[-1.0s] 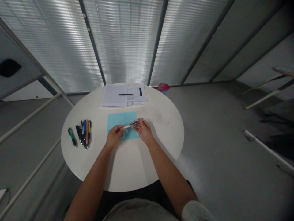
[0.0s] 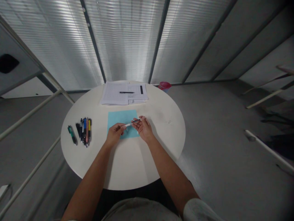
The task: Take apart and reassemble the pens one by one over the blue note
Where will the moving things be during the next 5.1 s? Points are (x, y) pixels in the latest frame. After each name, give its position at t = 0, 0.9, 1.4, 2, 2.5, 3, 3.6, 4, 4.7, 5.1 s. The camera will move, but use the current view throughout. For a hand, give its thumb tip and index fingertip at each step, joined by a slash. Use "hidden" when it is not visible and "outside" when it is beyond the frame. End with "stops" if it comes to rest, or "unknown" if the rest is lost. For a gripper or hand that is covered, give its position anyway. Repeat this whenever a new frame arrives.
left hand: (126, 127)/(126, 127) (126, 126)/(126, 126) (127, 127)/(126, 127) (127, 127)/(127, 127) (126, 126)/(126, 126) (128, 128)/(128, 128) (130, 130)/(131, 127) (130, 131)/(132, 127) (127, 126)/(128, 123) (125, 125)/(126, 122)
right hand: (144, 116)/(141, 118) (141, 117)/(141, 119) (136, 121)/(136, 120) (138, 120)/(133, 122) (141, 118)/(136, 121) (141, 118)/(137, 121) (136, 121)/(135, 123) (134, 122)/(134, 120) (138, 123)/(136, 122) (135, 127)/(134, 124)

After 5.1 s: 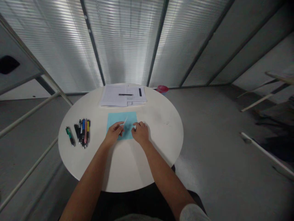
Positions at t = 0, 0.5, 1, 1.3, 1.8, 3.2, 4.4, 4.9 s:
white pen: (124, 123) (124, 123) (124, 123) (124, 123) (126, 126) (132, 125) (129, 127) (129, 127)
left hand: (124, 126)/(125, 123) (124, 126)/(124, 123) (124, 126)/(125, 123) (124, 126)/(125, 123) (126, 128)/(127, 125) (127, 130)/(129, 128) (127, 130)/(127, 129) (127, 130)/(127, 129)
right hand: (134, 128)/(133, 125) (131, 128)/(131, 127) (131, 130)/(131, 127) (139, 123)/(135, 122) (141, 119)/(140, 119) (135, 121)/(135, 122) (128, 126)/(132, 129) (134, 124)/(134, 121)

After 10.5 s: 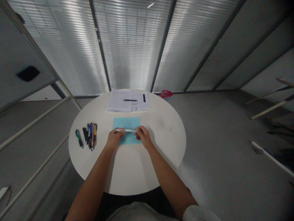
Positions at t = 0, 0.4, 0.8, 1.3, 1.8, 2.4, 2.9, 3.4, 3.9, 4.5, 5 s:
white pen: (128, 130) (128, 130) (128, 130) (128, 130) (127, 131) (138, 124) (150, 127) (148, 130) (148, 127) (140, 131) (147, 129)
right hand: (137, 129)/(136, 131) (136, 129)/(137, 134) (134, 131)/(135, 132) (135, 130)/(134, 134) (134, 131)/(136, 138) (146, 124)/(144, 126) (158, 118)/(153, 121) (154, 119)/(152, 123) (142, 125)/(142, 125) (136, 131)/(135, 134) (144, 127)/(141, 132)

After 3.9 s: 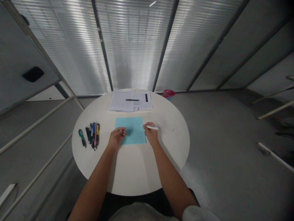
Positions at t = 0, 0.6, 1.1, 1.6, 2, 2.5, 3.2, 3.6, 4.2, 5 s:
white pen: (150, 127) (143, 131) (150, 129) (151, 130) (150, 131) (160, 124) (167, 125) (167, 125) (166, 125) (170, 130)
left hand: (122, 130)/(125, 129) (123, 130)/(125, 128) (122, 130)/(125, 128) (122, 130)/(124, 129) (122, 130)/(124, 128) (122, 130)/(124, 128) (122, 130)/(124, 129) (122, 130)/(124, 129) (122, 130)/(125, 129) (99, 136)/(95, 132)
right hand: (144, 125)/(144, 125) (138, 131)/(137, 134) (147, 127)/(143, 132) (150, 124)/(153, 118) (148, 124)/(149, 120) (158, 126)/(159, 119) (168, 127)/(167, 123) (168, 128)/(168, 124) (165, 128)/(164, 124) (145, 135)/(144, 132)

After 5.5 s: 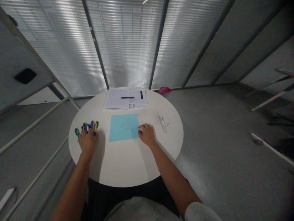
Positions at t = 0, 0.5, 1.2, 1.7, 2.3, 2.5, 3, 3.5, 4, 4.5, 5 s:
yellow and black pen: (96, 128) (96, 127) (96, 127) (99, 126) (101, 123) (102, 122) (130, 132) (129, 124) stops
right hand: (140, 131)/(139, 128) (140, 131)/(139, 128) (140, 130)/(139, 128) (140, 131)/(139, 128) (138, 131)/(138, 128) (139, 131)/(139, 128) (136, 125)/(135, 125) (136, 124)/(135, 124) (136, 124)/(136, 123) (135, 125)/(134, 127) (139, 122)/(138, 124)

